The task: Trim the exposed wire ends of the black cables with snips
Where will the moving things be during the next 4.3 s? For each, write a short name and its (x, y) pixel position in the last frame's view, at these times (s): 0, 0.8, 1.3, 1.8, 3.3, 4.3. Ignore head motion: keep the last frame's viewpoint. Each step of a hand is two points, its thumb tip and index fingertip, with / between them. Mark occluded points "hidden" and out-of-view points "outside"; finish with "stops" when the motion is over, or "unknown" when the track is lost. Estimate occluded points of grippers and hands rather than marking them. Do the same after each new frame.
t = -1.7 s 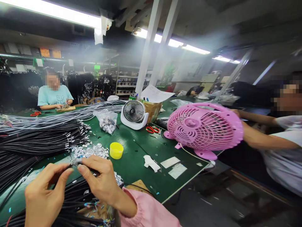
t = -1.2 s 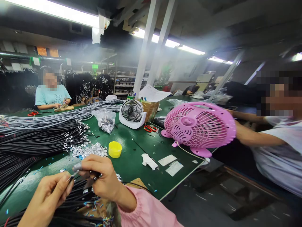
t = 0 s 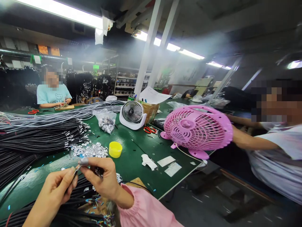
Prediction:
small dark thread snips: (98, 172) (98, 157) (92, 168) (92, 160) (91, 174) (93, 175)
black cable with exposed wires: (74, 175) (71, 169) (70, 174) (71, 175) (62, 176) (64, 177)
left hand: (80, 169)/(73, 190) (78, 167)/(76, 171) (87, 173)/(77, 179) (79, 171)/(72, 182) (54, 180)/(60, 182) (51, 181)/(61, 183)
right hand: (77, 169)/(74, 164) (85, 155)/(80, 155) (80, 170)/(86, 173) (77, 170)/(81, 172) (76, 172)/(72, 169) (72, 175)/(75, 180)

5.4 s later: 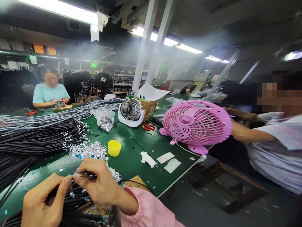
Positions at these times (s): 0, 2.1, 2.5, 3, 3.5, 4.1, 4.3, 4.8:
small dark thread snips: (88, 176) (95, 166) (95, 164) (97, 168) (94, 169) (96, 169) (95, 175) (96, 170)
black cable with exposed wires: (64, 182) (67, 175) (69, 174) (75, 173) (70, 172) (71, 173) (72, 172) (69, 169)
left hand: (72, 177)/(71, 193) (78, 178)/(72, 179) (79, 179)/(74, 184) (83, 171)/(79, 181) (77, 173)/(73, 176) (77, 173)/(75, 177) (75, 170)/(72, 185) (73, 169)/(69, 174)
right hand: (65, 181)/(82, 185) (81, 166)/(86, 172) (78, 165)/(87, 172) (79, 166)/(84, 173) (77, 169)/(77, 174) (78, 168)/(76, 169) (80, 170)/(79, 170) (79, 167)/(78, 165)

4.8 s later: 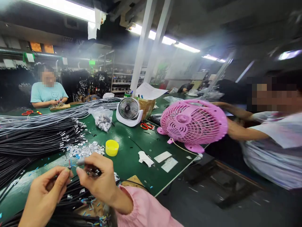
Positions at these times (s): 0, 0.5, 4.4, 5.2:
small dark thread snips: (93, 172) (92, 166) (91, 179) (90, 165)
black cable with exposed wires: (66, 171) (66, 173) (68, 179) (64, 172)
left hand: (69, 171)/(66, 176) (72, 176)/(71, 177) unknown
right hand: (75, 169)/(74, 167) (81, 165)/(80, 171) (71, 175)/(77, 184) (76, 154)/(83, 167)

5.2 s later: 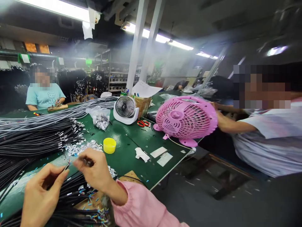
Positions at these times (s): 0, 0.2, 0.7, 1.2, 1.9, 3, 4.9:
small dark thread snips: (88, 162) (82, 175) (87, 171) (89, 168) (88, 169) (92, 167) (98, 151)
black cable with exposed wires: (63, 170) (64, 174) (69, 174) (66, 172) (66, 172) (68, 173) (76, 186)
left hand: (70, 170)/(65, 176) (74, 173)/(68, 178) (74, 172)/(70, 182) (73, 171)/(69, 181) (73, 172)/(68, 179) (71, 174)/(69, 177) (79, 181)/(76, 192)
right hand: (74, 152)/(81, 165) (72, 167)/(73, 175) (83, 158)/(83, 167) (75, 164)/(76, 172) (72, 169)/(77, 176) (74, 168)/(69, 163) (82, 150)/(79, 147)

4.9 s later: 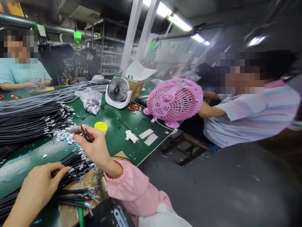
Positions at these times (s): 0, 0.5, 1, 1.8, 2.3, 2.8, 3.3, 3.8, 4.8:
small dark thread snips: (86, 135) (76, 144) (81, 149) (76, 153) (75, 162) (75, 163) (74, 164) (75, 160) (75, 168)
black cable with exposed wires: hidden hidden (57, 163) (49, 162) (52, 163) (52, 164) (43, 163) (44, 165) (48, 167)
left hand: (68, 166)/(66, 175) (73, 163)/(75, 168) (57, 154)/(53, 158) (49, 163)/(56, 151) (52, 159)/(53, 178) (59, 160)/(56, 177) (47, 158)/(47, 168) (43, 162)/(47, 172) (51, 162)/(46, 187)
right hand: (69, 135)/(65, 132) (64, 145)/(58, 147) (67, 150)/(59, 151) (59, 153)/(55, 155) (62, 156)/(57, 166) (56, 160)/(52, 165) (53, 167)/(47, 154) (53, 161)/(57, 175) (58, 163)/(53, 165)

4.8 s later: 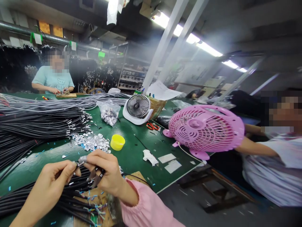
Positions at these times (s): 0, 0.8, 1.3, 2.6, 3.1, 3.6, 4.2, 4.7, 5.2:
small dark thread snips: (98, 174) (95, 162) (95, 169) (103, 147) (95, 160) (95, 152) (96, 157) (95, 165) (97, 165)
black cable with exposed wires: (75, 166) (73, 161) (74, 160) (73, 162) (74, 162) (72, 167) (65, 164) stops
left hand: (83, 162)/(68, 185) (83, 159)/(74, 175) (80, 157)/(77, 167) (80, 160)/(81, 165) (78, 160)/(78, 172) (79, 164)/(78, 169) (66, 163)/(69, 166) (66, 165)/(69, 169) unknown
right hand: (84, 165)/(78, 166) (77, 158)/(74, 158) (81, 164)/(73, 163) (86, 146)/(85, 140) (80, 158)/(78, 163) (73, 162)/(79, 167) (79, 159)/(76, 153) (75, 165)/(74, 168) (79, 161)/(77, 164)

